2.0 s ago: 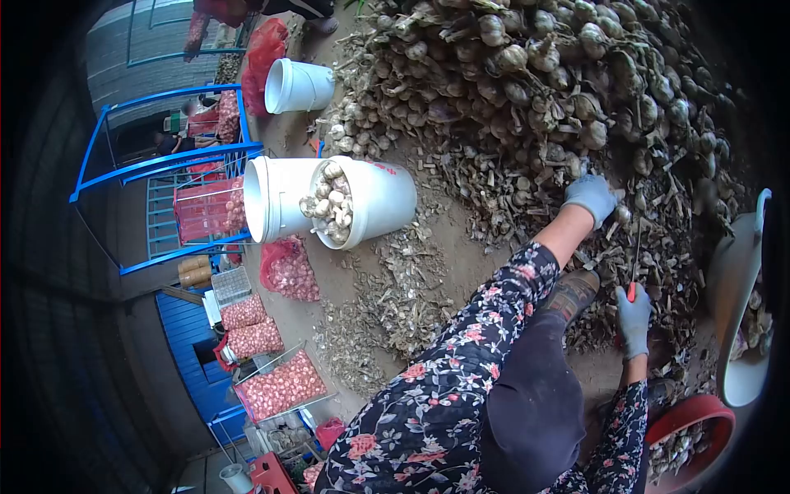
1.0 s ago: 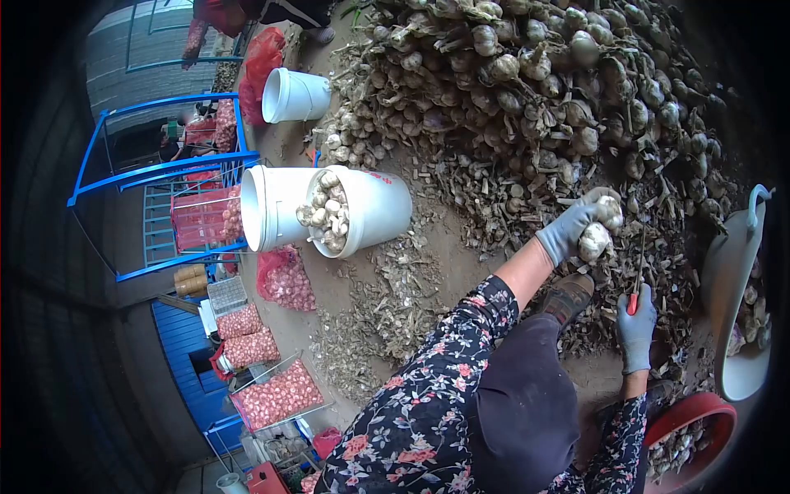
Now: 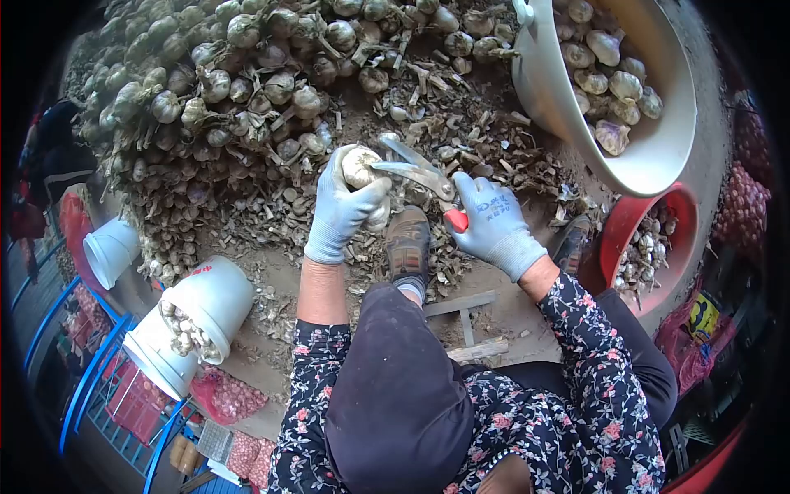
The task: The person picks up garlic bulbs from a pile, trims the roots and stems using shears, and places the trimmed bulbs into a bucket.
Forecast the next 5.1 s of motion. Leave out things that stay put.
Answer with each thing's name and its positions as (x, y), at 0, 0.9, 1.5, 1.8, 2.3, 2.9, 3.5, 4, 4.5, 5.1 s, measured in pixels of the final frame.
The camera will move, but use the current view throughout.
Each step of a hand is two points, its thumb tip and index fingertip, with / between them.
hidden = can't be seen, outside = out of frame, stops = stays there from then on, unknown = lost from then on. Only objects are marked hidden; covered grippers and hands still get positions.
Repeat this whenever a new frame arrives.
red-handled shears: (438, 188) (481, 208) (455, 166) (448, 167) (446, 184) (459, 185) (432, 207) (467, 193) (428, 189) (415, 179)
pair of garlic bulbs: (364, 173) (606, 134) (634, 135) stops
garlic bulb: hidden hidden (389, 110) (389, 134) (380, 169) (365, 154) (383, 154) (603, 99) hidden hidden
garlic bulb: hidden hidden hidden hidden hidden hidden hidden hidden (323, 123) (359, 150)
left hand: (387, 182)/(370, 154) (547, 90)/(543, 54) (412, 123)/(385, 97) (398, 164)/(391, 113) (386, 193)/(392, 157) (381, 168)/(371, 141) (395, 152)/(390, 149) (358, 110)/(334, 95) (335, 130)/(314, 109) (386, 172)/(358, 127)
right hand: (455, 217)/(460, 181) (479, 227)/(492, 227) (464, 203)/(475, 186) (457, 196)/(472, 162) (461, 217)/(469, 190) (458, 211)/(472, 201) (425, 231)/(444, 212) (452, 216)/(465, 217) (436, 221)/(449, 203) (425, 210)/(437, 184)

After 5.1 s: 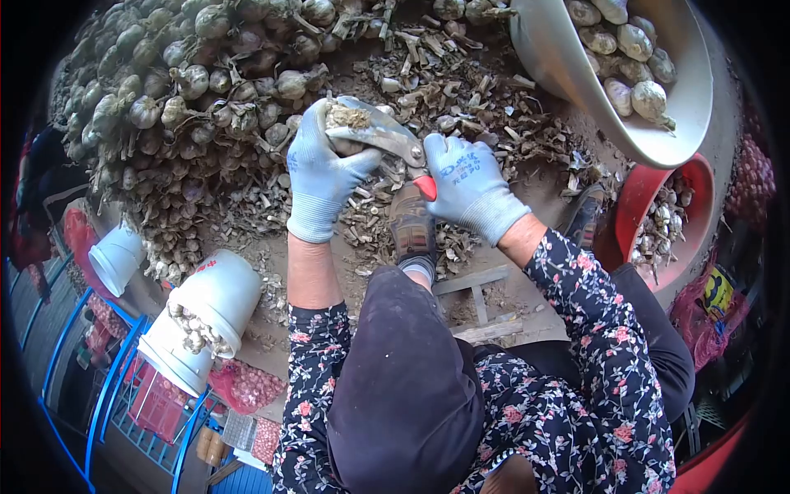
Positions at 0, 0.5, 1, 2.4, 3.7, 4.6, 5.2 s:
red-handled shears: (412, 153) (446, 160) (431, 163) (397, 150) (424, 174) (477, 190) (466, 155)
garlic bulb: (346, 127) (346, 140) (364, 160) hidden hidden hidden hidden
garlic bulb: hidden hidden hidden (319, 98) (358, 141) hidden hidden
left hand: (377, 149)/(342, 103) (376, 158)/(348, 119) (385, 180)/(368, 134) (329, 109)/(313, 74) (388, 163)/(354, 120) (324, 115)/(296, 101) (326, 145)/(301, 128)
right hand: (426, 186)/(437, 157) (460, 192)/(471, 168) (454, 198)/(460, 173) (394, 182)/(409, 156) (432, 209)/(446, 163) (461, 208)/(471, 189) (457, 192)/(468, 183)

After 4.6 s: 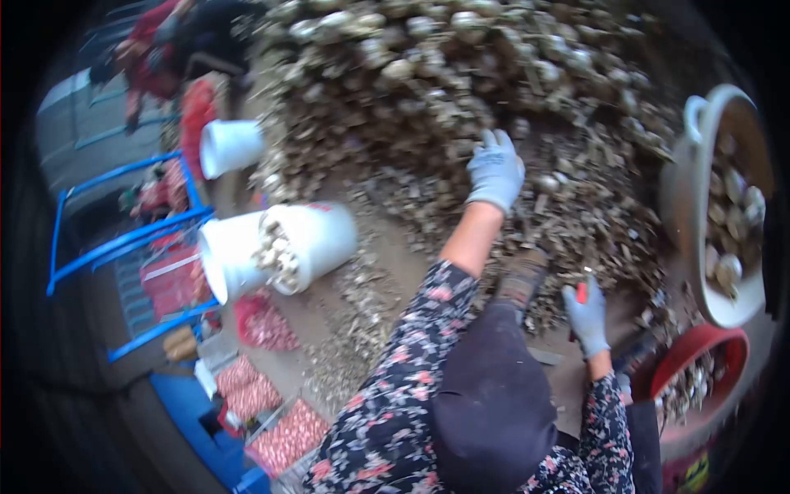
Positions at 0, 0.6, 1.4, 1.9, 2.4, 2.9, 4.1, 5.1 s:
red-handled shears: (584, 282) (589, 251) (584, 247) (567, 241) (584, 256) (580, 269) (548, 267) (562, 260)
garlic bulb: hidden hidden (542, 188) (507, 188) (522, 219) (521, 229) (512, 201) (749, 266)
left hand: (512, 159)/(498, 135) (489, 180)/(480, 155) (539, 210)/(526, 176) (537, 219)/(523, 168) (558, 259)/(559, 208) (547, 260)/(557, 228) (541, 231)/(534, 191) (520, 151)/(516, 130)
right hand: (567, 289)/(579, 278) (568, 276)/(578, 274) (566, 262)/(576, 242) (562, 270)/(587, 245) (597, 285)/(606, 251) (587, 298)/(598, 273) (532, 286)/(549, 278) (551, 277)/(562, 282)

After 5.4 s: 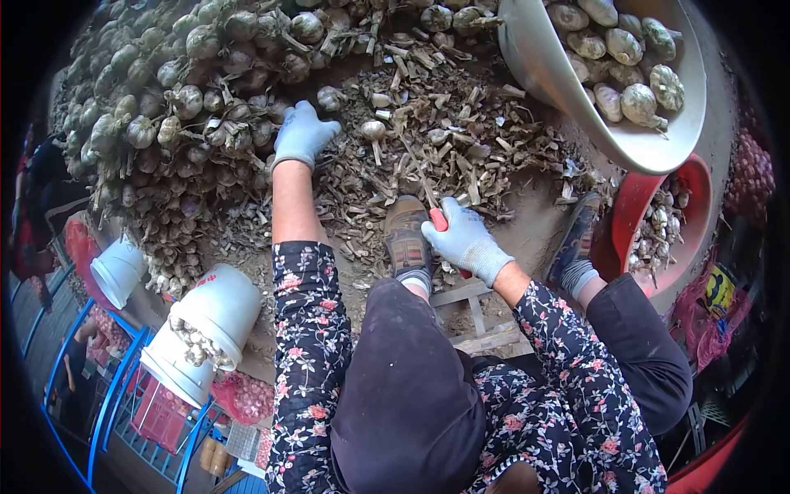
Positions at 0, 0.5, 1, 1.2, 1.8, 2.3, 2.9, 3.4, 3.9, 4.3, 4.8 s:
red-handled shears: (430, 195) (431, 189) (432, 188) (428, 193) (463, 197) (468, 192) (377, 211) (428, 208) (441, 199) (423, 190) (429, 197)
garlic bulb: (330, 99) (341, 125) (337, 136) (337, 157) (382, 145) hidden hidden hidden hidden hidden hidden
garlic bulb: (275, 170) (275, 170) (275, 170) (275, 170) (275, 170) (276, 169) (302, 176) (342, 126) (340, 126) (353, 158) (368, 173)
left hand: (332, 123)/(306, 107) (361, 134)/(340, 123) (352, 145)/(339, 126) (338, 171)/(338, 129) (408, 154)/(396, 131) (279, 169)/(260, 187) (316, 184)/(298, 186) (353, 155)/(316, 130) (357, 139)/(330, 103) (376, 189)/(345, 131) (387, 203)/(376, 144)
right hand: (426, 225)/(444, 219) (432, 217)/(451, 204) (424, 213)/(442, 205) (428, 222)/(445, 201) (448, 218)/(460, 205) (458, 224)/(474, 215) (380, 237)/(392, 217) (425, 235)/(443, 233) (442, 224)/(458, 212) (435, 224)/(448, 184) (447, 231)/(457, 195)

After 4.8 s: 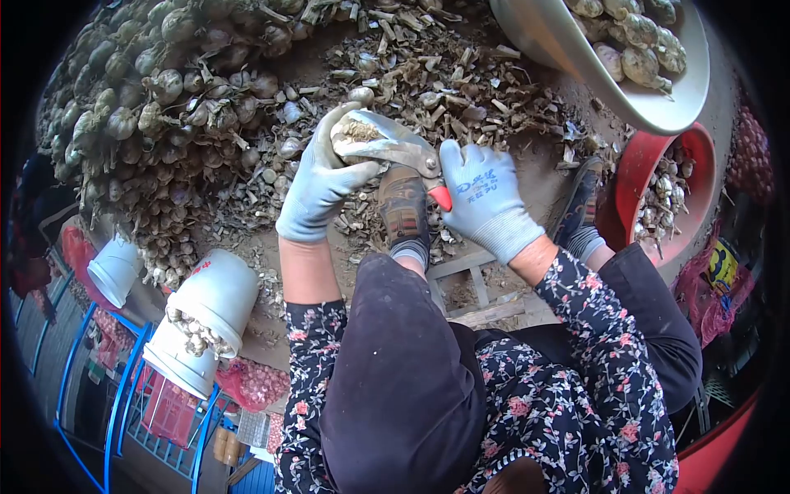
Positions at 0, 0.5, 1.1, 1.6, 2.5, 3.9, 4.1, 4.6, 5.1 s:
red-handled shears: (423, 161) (425, 172) (438, 174) (442, 182) (470, 156) (453, 185) (466, 170) (468, 170) (445, 174)
garlic bulb: (355, 137) (360, 124) (365, 132) (392, 134) hidden hidden hidden hidden hidden
small garlic bulb with stem: (360, 95) (360, 95) (360, 95) (360, 95) (360, 95) (364, 99) (333, 146) (218, 345) hidden
left hand: (376, 166)/(363, 106) (384, 149)/(335, 99) (395, 156)/(353, 110) (414, 160)/(382, 109) (286, 155)/(290, 157) (374, 103)/(358, 100) (343, 145)/(341, 130) (196, 350)/(199, 337) (197, 265)/(190, 256)
right hand: (445, 196)/(453, 157) (437, 208)/(451, 179) (447, 205)/(459, 176) (436, 215)/(452, 187) (458, 188)/(472, 191) (442, 205)/(460, 189) (456, 200)/(473, 186) (461, 195)/(478, 180) (445, 205)/(458, 187)

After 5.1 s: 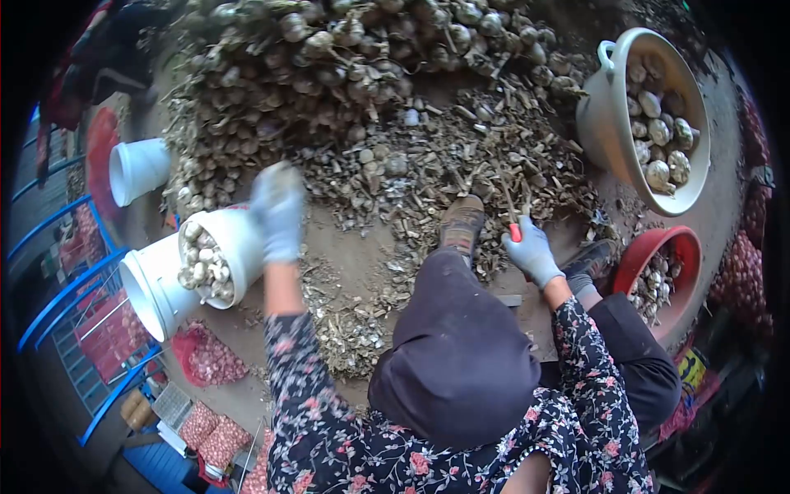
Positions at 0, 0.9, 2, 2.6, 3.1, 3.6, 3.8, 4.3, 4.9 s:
red-handled shears: (512, 212) (504, 190) (499, 196) (502, 198) (498, 203) (504, 197) (506, 210) (509, 209) (513, 210)
handful of small garlic bulbs: hidden hidden (353, 175) (317, 170) (348, 165) (250, 213) (109, 307) hidden hidden
left hand: (283, 183)/(277, 173) (351, 179)/(346, 175) (355, 176)/(345, 172) (323, 182)/(319, 164) (364, 177)/(359, 165) (247, 208)/(248, 207) (120, 294)/(106, 302) (372, 216)/(364, 213) (121, 298)/(107, 305)
right hand: (506, 234)/(517, 226) (494, 209)/(508, 203) (487, 216)/(503, 208) (490, 217)/(507, 212) (488, 223)/(504, 214) (495, 218)/(507, 210) (493, 224)/(505, 208) (504, 226)/(510, 213) (502, 222)/(511, 209)

